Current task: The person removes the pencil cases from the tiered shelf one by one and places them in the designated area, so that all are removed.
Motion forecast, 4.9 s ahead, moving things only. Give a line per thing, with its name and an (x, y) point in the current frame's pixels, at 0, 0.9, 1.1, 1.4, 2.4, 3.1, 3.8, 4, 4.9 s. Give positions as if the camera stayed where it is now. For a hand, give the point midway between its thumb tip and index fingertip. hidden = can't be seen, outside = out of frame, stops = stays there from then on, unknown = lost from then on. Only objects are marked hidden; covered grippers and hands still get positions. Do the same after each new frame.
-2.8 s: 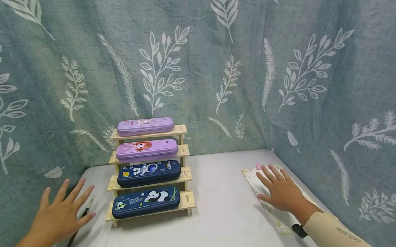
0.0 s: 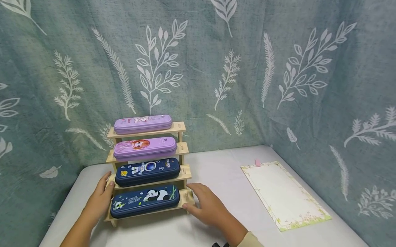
navy panda pencil case: (145, 201) (145, 201) (145, 200) (146, 201) (147, 201) (150, 203) (156, 204) (159, 203) (175, 202)
right hand: (190, 191) (177, 191) (176, 191) (175, 191) (176, 192) (178, 196) (185, 194) (188, 194) (202, 193)

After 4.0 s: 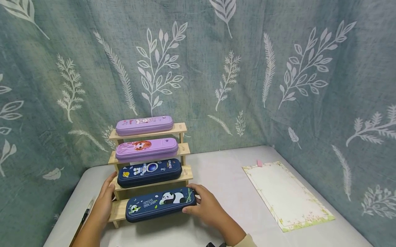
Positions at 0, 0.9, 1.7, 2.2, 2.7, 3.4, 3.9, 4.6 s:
navy panda pencil case: (161, 204) (176, 203) (194, 200) (203, 199) (215, 196) (223, 192) (224, 187) (222, 181)
right hand: (189, 194) (204, 193) (219, 191) (228, 190) (239, 190) (246, 186) (246, 182) (242, 178)

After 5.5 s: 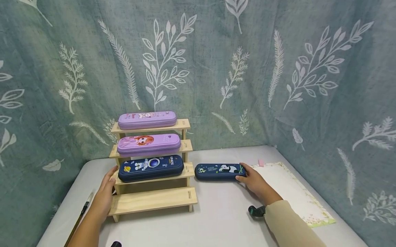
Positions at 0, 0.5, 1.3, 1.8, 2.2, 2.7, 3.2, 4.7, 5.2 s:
right hand: (240, 167) (240, 165) (240, 166) (242, 166) (244, 163) (229, 161) (213, 164) (181, 162) (178, 161)

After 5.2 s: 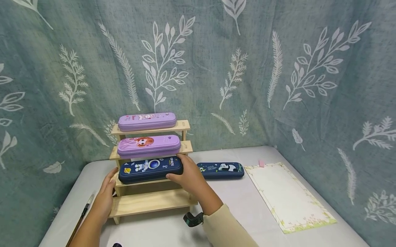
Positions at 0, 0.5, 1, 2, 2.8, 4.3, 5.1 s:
navy astronaut pencil case: (151, 168) (150, 168) (150, 169) (152, 175) (159, 178) (190, 178) (212, 178)
right hand: (177, 162) (178, 162) (178, 163) (180, 168) (185, 171) (215, 173) (235, 174)

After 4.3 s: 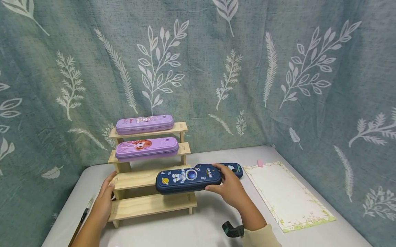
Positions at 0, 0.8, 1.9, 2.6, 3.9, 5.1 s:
navy astronaut pencil case: (189, 179) (212, 180) (226, 183) (223, 184) (219, 179) (212, 180)
right hand: (213, 174) (233, 174) (247, 178) (242, 180) (242, 174) (243, 176)

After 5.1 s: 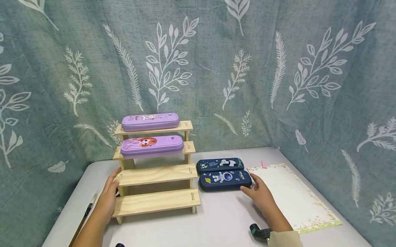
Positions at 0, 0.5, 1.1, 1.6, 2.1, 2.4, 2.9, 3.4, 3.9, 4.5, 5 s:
right hand: (248, 178) (242, 177) (223, 181) (213, 176) (197, 163) (190, 155) (184, 148) (179, 144) (175, 142) (175, 143) (175, 146)

